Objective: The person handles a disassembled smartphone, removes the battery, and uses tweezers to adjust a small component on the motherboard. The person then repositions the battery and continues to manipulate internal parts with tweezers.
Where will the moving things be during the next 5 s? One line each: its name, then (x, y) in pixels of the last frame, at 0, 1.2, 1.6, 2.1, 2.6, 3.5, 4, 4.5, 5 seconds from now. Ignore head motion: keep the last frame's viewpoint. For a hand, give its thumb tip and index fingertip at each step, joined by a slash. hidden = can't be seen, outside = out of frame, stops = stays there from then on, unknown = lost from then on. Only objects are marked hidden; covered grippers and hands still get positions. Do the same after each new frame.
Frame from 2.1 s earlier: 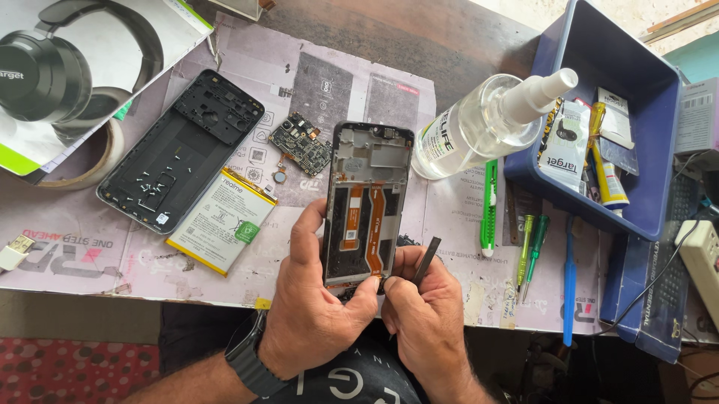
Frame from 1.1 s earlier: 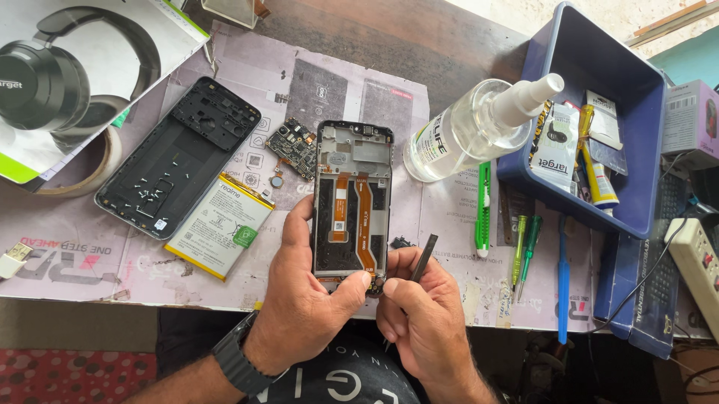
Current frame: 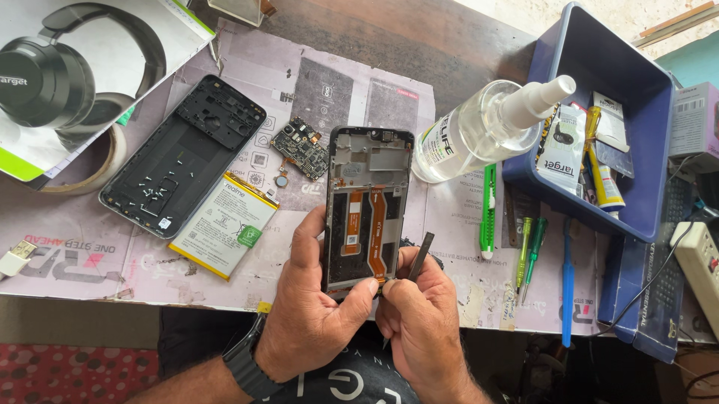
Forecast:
smartphone frame with orange flex cables: (366, 211) (348, 209) (347, 211) (348, 210) (359, 212) stops
metal tweezers: (412, 279) (438, 334) (441, 343) (442, 342) (457, 282) (420, 265) (417, 273) (417, 279) (417, 283)
left hand: (365, 287)/(330, 204) (355, 270)/(334, 205) (356, 269)/(334, 205) (355, 271)/(334, 204) (376, 282)/(342, 206) (373, 285)/(342, 206) (368, 282)/(342, 210) stops
right hand: (391, 283)/(389, 268) (434, 342)/(456, 338) (421, 338)/(437, 331) (429, 340)/(451, 336) (436, 280)/(422, 265) (400, 262)/(392, 264) (397, 266)/(389, 261) (396, 273)/(390, 263) (396, 273)/(388, 264)

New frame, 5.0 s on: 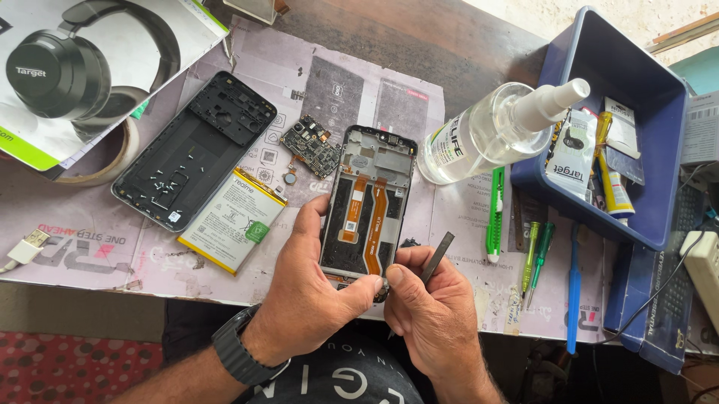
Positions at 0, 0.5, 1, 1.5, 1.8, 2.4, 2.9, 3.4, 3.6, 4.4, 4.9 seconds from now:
metal tweezers: (424, 281) (424, 281) (423, 286) (422, 283) (423, 281) (423, 286) (423, 286) (422, 287) (446, 294) (475, 324) (461, 328)
right hand: (402, 270)/(394, 261) (403, 271)/(395, 260) (401, 280)/(391, 264) (401, 281)/(391, 267) (402, 280)/(394, 270) (400, 282)/(392, 270) (401, 279)/(388, 263) (394, 280)/(386, 265) (453, 270)/(423, 272) (443, 320)/(452, 303) (433, 315)/(448, 305)

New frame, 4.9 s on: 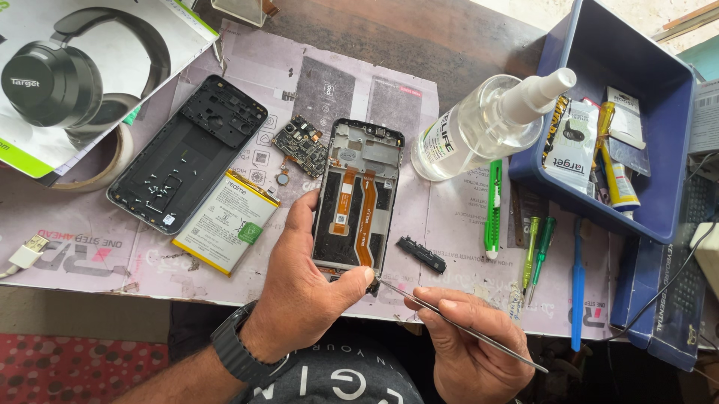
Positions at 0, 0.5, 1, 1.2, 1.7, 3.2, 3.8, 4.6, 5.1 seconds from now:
metal tweezers: (458, 324) (462, 325) (467, 315) (465, 313) (460, 307) (420, 271) (418, 269) (417, 263) (503, 304)
right hand: (430, 312)/(446, 302) (433, 311)/(447, 301) (442, 307)/(454, 293) (442, 307)/(455, 294) (436, 300)/(448, 290) (395, 277)/(387, 265) (398, 273)/(388, 268) (395, 259)/(388, 268) (511, 309)/(482, 294)

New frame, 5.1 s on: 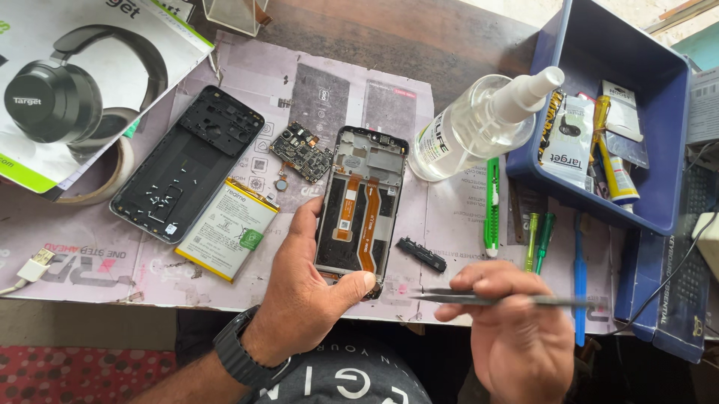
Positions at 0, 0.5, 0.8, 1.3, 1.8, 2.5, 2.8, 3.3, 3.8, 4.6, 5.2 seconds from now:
metal tweezers: (503, 300) (461, 339) (460, 339) (469, 341) (465, 335) (461, 334) (478, 304) (478, 301) (452, 304) (408, 317) (443, 304)
right hand: (511, 305)/(483, 291) (431, 330)/(442, 316) (429, 328)/(439, 316) (437, 335)/(455, 320) (438, 326)/(452, 317) (437, 329)/(450, 317) (460, 309)/(475, 293) (458, 302)/(472, 288) (418, 295)/(416, 276) (376, 307)/(387, 284) (392, 292)/(404, 270)

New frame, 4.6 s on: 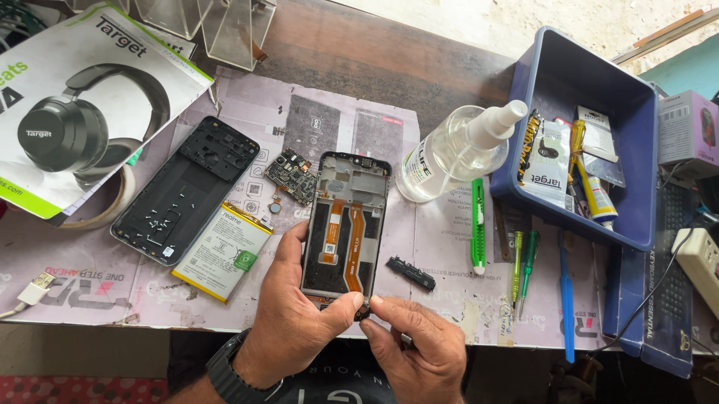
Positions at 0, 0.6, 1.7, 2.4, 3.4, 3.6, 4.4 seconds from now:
smartphone frame with orange flex cables: (345, 233) (348, 231) (350, 244) (353, 246) (353, 239) stops
metal tweezers: (395, 333) (430, 319) (430, 307) (424, 308) (421, 299) stops
left hand: (353, 296)/(331, 227) (350, 289)/(339, 231) (374, 287)/(349, 246) (368, 282)/(350, 244) (356, 293)/(341, 234) (363, 305)/(343, 232) (358, 301)/(320, 208)
right hand: (365, 324)/(374, 301) (381, 309)/(392, 286) (396, 302)/(385, 296) (383, 303)/(379, 303) (388, 294)/(384, 286) stops

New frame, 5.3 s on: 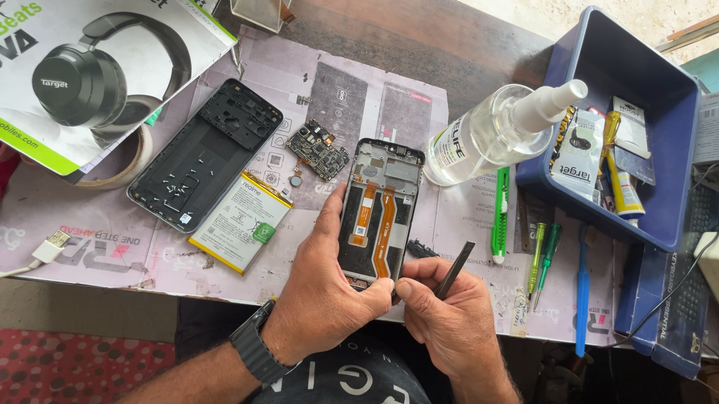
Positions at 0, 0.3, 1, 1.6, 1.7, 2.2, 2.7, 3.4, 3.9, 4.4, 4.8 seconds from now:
metal tweezers: (442, 292) (440, 296) (439, 304) (442, 298) (442, 297) (440, 294) (438, 288) (430, 286) stops
left hand: (381, 282)/(343, 184) (383, 281)/(346, 183) (385, 282)/(343, 176) (385, 282)/(342, 174) (386, 282)/(342, 175) (387, 282)/(341, 173) (386, 281)/(337, 175) (385, 280)/(330, 179) stops

